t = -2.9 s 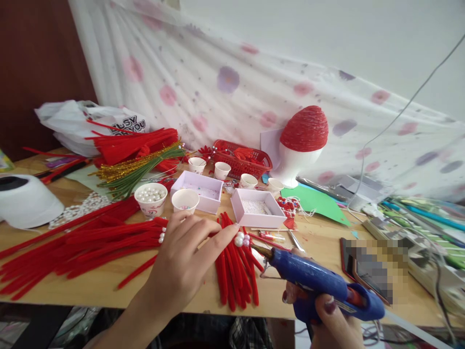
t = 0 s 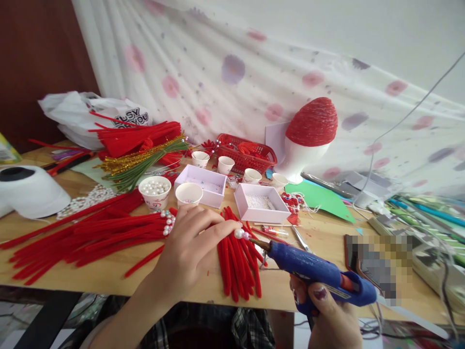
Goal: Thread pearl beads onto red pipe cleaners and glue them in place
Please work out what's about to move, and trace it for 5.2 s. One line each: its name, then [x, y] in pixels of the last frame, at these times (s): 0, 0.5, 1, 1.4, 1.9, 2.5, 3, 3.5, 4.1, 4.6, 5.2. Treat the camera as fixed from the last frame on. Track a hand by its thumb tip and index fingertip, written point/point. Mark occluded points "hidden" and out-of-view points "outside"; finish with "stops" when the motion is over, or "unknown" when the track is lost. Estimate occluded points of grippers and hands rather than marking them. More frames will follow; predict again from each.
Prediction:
blue hot glue gun: [314, 269] [318, 271] [317, 270] [317, 270] [316, 271] [314, 270] [315, 267] [336, 222] [330, 230] stops
red pipe cleaner with pearl beads: [232, 232] [231, 231] [231, 231] [231, 232] [231, 231] [231, 232] [233, 232] [222, 226] [230, 211] [232, 204] [229, 206]
left hand: [218, 231]/[239, 226] [217, 230]/[237, 226] [216, 231]/[237, 225] [216, 231]/[237, 226] [217, 231]/[237, 226] [217, 232]/[236, 227] [217, 230]/[238, 227] [232, 219]/[234, 225] [250, 199]/[247, 205] [254, 197]/[249, 203] [249, 197]/[246, 204]
right hand: [309, 279]/[305, 288] [317, 282]/[303, 279] [317, 281]/[308, 288] [314, 280]/[304, 286] [316, 282]/[299, 274] [316, 282]/[298, 279] [313, 278]/[296, 286] [323, 214]/[321, 229] [276, 206]/[273, 206] [250, 193]/[251, 189] [270, 183]/[273, 195]

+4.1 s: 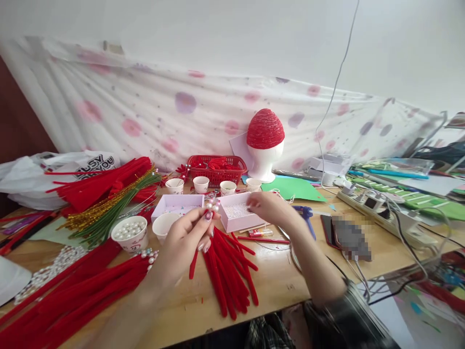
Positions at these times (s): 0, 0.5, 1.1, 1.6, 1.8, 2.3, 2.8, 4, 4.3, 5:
red pipe cleaner with pearl beads: [201, 231] [208, 222] [206, 225] [209, 216] [208, 221] [204, 222] [204, 222] [204, 224] [201, 218] [203, 229]
left hand: [215, 214]/[217, 220] [225, 210]/[225, 216] [221, 211]/[223, 218] [217, 216]/[218, 225] [215, 220]/[218, 228] [213, 218]/[215, 227] [213, 219]/[206, 233] [211, 220]/[209, 233] [208, 216]/[208, 227] [218, 214]/[220, 220]
right hand: [252, 210]/[249, 211] [230, 205]/[231, 200] [239, 192]/[244, 201] [235, 201]/[232, 206] [232, 204]/[228, 207] [228, 205]/[226, 214] [226, 208]/[223, 215] [226, 208]/[221, 215] [231, 197]/[232, 200] [227, 210]/[227, 206]

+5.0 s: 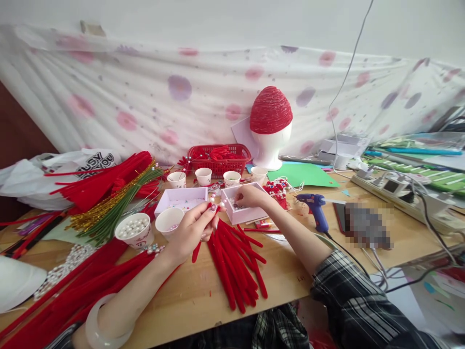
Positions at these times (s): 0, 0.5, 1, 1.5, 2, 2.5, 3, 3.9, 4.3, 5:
red pipe cleaner with pearl beads: [205, 225] [218, 226] [214, 214] [213, 214] [214, 215] [214, 216] [214, 216] [215, 217] stops
left hand: [220, 208]/[223, 214] [222, 212]/[222, 226] [216, 207]/[216, 217] [216, 209]/[215, 216] [215, 210]/[215, 216] [215, 210]/[214, 215] [215, 211]/[214, 216] [215, 211]/[214, 216] [213, 213]/[212, 217] [211, 215]/[211, 220]
right hand: [231, 201]/[231, 197] [235, 180]/[242, 192] [228, 192]/[223, 195] [223, 199]/[219, 201] [223, 199]/[220, 202] [222, 200]/[223, 203] [223, 200]/[224, 199] [223, 202]/[223, 202] [223, 205]/[226, 204] [222, 207]/[226, 209]

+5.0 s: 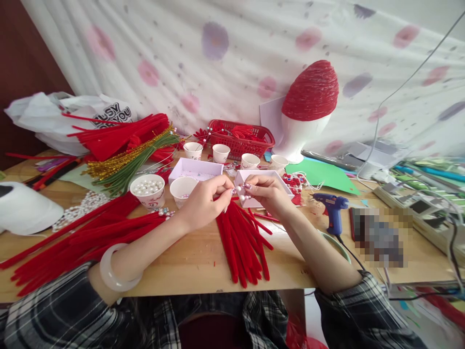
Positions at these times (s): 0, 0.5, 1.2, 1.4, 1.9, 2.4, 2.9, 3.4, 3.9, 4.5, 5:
red pipe cleaner with pearl beads: [232, 198] [231, 196] [226, 192] [226, 188] [232, 192] [218, 208] [216, 217] [218, 209] [221, 210] [225, 203] [223, 199]
left hand: [231, 192]/[231, 197] [234, 190]/[231, 196] [235, 182]/[231, 187] [234, 180]/[232, 185] [243, 187]/[237, 191] [243, 192]/[236, 195] [240, 197]/[231, 196] [242, 191]/[232, 189] [246, 190]/[236, 196] [248, 198]/[242, 196] [247, 195]/[241, 195]
right hand: [244, 186]/[246, 190] [248, 180]/[248, 187] [277, 161]/[271, 179] [280, 157]/[278, 184] [257, 178]/[246, 181] [253, 181]/[247, 186] [264, 181]/[258, 180] [267, 174]/[270, 193] [251, 190]/[256, 202] [252, 183]/[260, 209] [259, 176]/[250, 188]

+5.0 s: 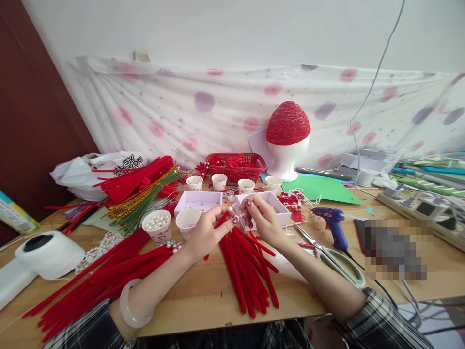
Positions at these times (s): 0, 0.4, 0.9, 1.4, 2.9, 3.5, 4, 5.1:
red pipe cleaner with pearl beads: [221, 225] [222, 227] [222, 220] [223, 222] [218, 241] [170, 218] [163, 240] hidden
left hand: [240, 219]/[236, 220] [244, 223]/[239, 223] [238, 218]/[235, 217] [238, 222]/[238, 219] [242, 218]/[234, 222] [186, 198]/[181, 215] [178, 214]/[176, 215] [239, 223]/[246, 217]
right hand: [247, 201]/[243, 212] [246, 197]/[250, 214] [237, 209]/[243, 216] [238, 210]/[249, 221] [255, 198]/[251, 203] [245, 197]/[254, 210] [244, 201]/[249, 215] [248, 207]/[253, 231]

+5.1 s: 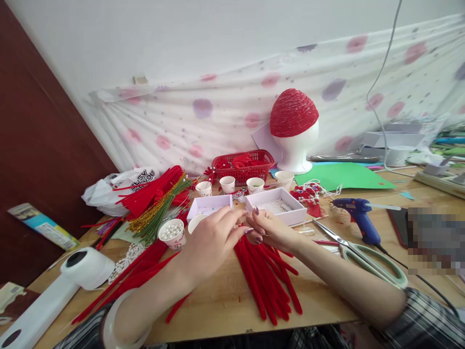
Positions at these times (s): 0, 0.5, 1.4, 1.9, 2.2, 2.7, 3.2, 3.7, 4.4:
left hand: [246, 227]/[253, 220] [239, 225]/[253, 218] [232, 225]/[242, 227] unknown
right hand: [253, 210]/[264, 234] [250, 209]/[248, 222] [260, 198]/[264, 214] [246, 213]/[260, 231] [241, 219]/[241, 224] [237, 239]/[225, 246] [234, 241]/[224, 248] [239, 243]/[228, 255] [239, 245]/[234, 259]

